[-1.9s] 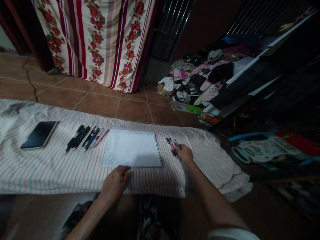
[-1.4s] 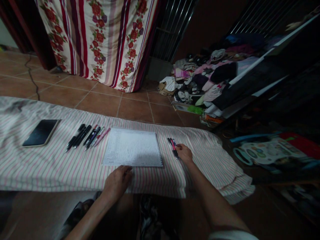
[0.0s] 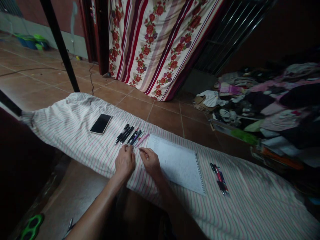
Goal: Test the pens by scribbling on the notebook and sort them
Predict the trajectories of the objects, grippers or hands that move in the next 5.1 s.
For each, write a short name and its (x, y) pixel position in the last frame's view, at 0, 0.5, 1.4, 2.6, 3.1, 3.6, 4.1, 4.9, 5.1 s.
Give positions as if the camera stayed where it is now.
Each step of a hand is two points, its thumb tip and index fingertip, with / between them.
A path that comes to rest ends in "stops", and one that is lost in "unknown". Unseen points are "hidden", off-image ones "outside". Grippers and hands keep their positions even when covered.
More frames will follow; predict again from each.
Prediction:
black pen: (133, 136) (133, 138) (151, 146) (155, 150) (147, 154) (146, 153) (151, 155) (157, 158) (159, 159)
left hand: (133, 153)/(133, 148) (131, 150)/(132, 146) (148, 158)/(147, 156) (159, 158)/(154, 155) (152, 153)/(151, 154) (149, 154)/(150, 153) (160, 158)/(156, 154) (166, 161)/(163, 158) (169, 161)/(166, 158)
right hand: (142, 153)/(138, 150) (150, 165)/(146, 163) (160, 162)/(156, 160) (159, 163)/(154, 158) (160, 161)/(154, 157) (161, 161)/(158, 157) (170, 159)/(166, 157) (177, 160)/(174, 161) (179, 160)/(176, 162)

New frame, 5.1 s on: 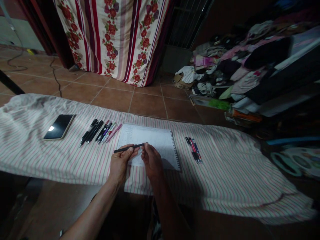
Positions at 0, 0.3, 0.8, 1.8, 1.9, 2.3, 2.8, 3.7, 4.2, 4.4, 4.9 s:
small metal pen tip: hidden hidden hidden hidden hidden hidden hidden (156, 144) (156, 147) (157, 147) (153, 151)
right hand: (146, 144)/(145, 146) (147, 144)/(146, 147) (147, 143)/(144, 145) (145, 144)/(145, 142) (146, 143)/(144, 144) (145, 144)/(144, 142) (146, 143)/(146, 145) (155, 144)/(156, 143) (156, 149)/(155, 148) (156, 150)/(155, 146) (155, 152)/(154, 147)

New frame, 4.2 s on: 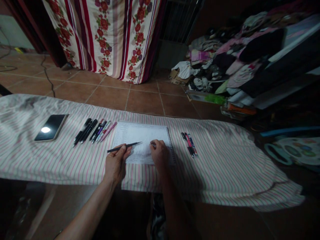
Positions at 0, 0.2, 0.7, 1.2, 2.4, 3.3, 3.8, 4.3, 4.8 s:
black pen: (123, 147) (124, 147) (123, 147) (123, 147) (125, 148) (119, 149) (114, 148) (118, 148) (120, 148)
thin ink refill: hidden hidden hidden hidden hidden (142, 145) (146, 141) (149, 140) (149, 143)
left hand: (126, 147)/(125, 146) (126, 147)/(125, 146) (126, 148)/(125, 146) (126, 148)/(125, 146) (127, 149)/(128, 147) (121, 149)/(121, 148) (117, 149)/(116, 148) (121, 149)/(121, 147) (123, 149)/(123, 148)
right hand: (152, 145)/(151, 144) (152, 146)/(151, 143) (150, 149)/(150, 144) (149, 150)/(149, 144) (144, 145)/(140, 143) (151, 145)/(148, 145) (158, 144)/(154, 143) (156, 144)/(154, 143) (155, 145)/(153, 142)

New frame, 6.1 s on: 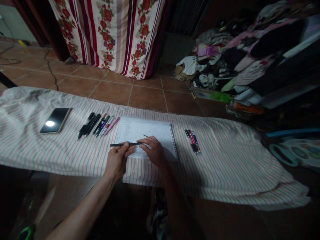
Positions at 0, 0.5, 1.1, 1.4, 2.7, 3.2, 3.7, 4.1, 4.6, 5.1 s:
black pen: (125, 144) (123, 143) (128, 143) (130, 148) (129, 146) (131, 145) stops
thin ink refill: (146, 136) (146, 136) (146, 136) (146, 136) (153, 133) (152, 129) (156, 131) (154, 134) stops
left hand: (129, 144)/(129, 144) (125, 144)/(126, 145) (128, 151)/(131, 147) stops
right hand: (139, 145)/(136, 143) (138, 144)/(135, 142) (143, 141)/(140, 140) (140, 142)/(136, 142) (156, 137)/(155, 135) (159, 131)/(154, 129) (166, 129)/(164, 127) (165, 129)/(163, 129) (163, 129)/(161, 130) (164, 130)/(160, 131)

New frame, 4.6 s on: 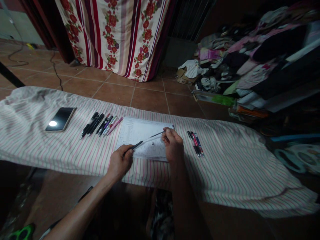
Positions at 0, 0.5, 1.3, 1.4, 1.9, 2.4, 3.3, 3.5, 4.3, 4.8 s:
thin ink refill: (156, 135) (156, 135) (145, 138) hidden hidden hidden hidden hidden hidden hidden
small metal pen tip: (153, 143) (153, 143) (153, 143) (153, 143) (153, 143) (152, 142) (150, 135) (149, 135) (146, 138) hidden
right hand: (167, 129)/(164, 130) (167, 130)/(164, 131) (149, 135)/(145, 135) (146, 138)/(142, 137) (151, 135)/(149, 133) (154, 141)/(155, 142) (151, 135)/(150, 132) (150, 135)/(149, 133) (147, 137)/(146, 135) (147, 137)/(145, 136)

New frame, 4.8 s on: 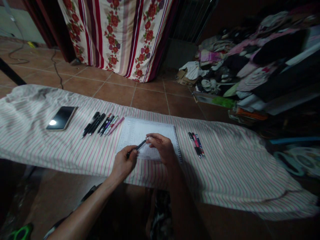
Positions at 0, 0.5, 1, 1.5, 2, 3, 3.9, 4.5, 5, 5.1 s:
right hand: (149, 138)/(147, 136) (148, 139)/(146, 137) (146, 140)/(146, 139) (145, 138)/(148, 143) (148, 138)/(144, 136) (146, 140)/(145, 140) (147, 138)/(145, 137) stops

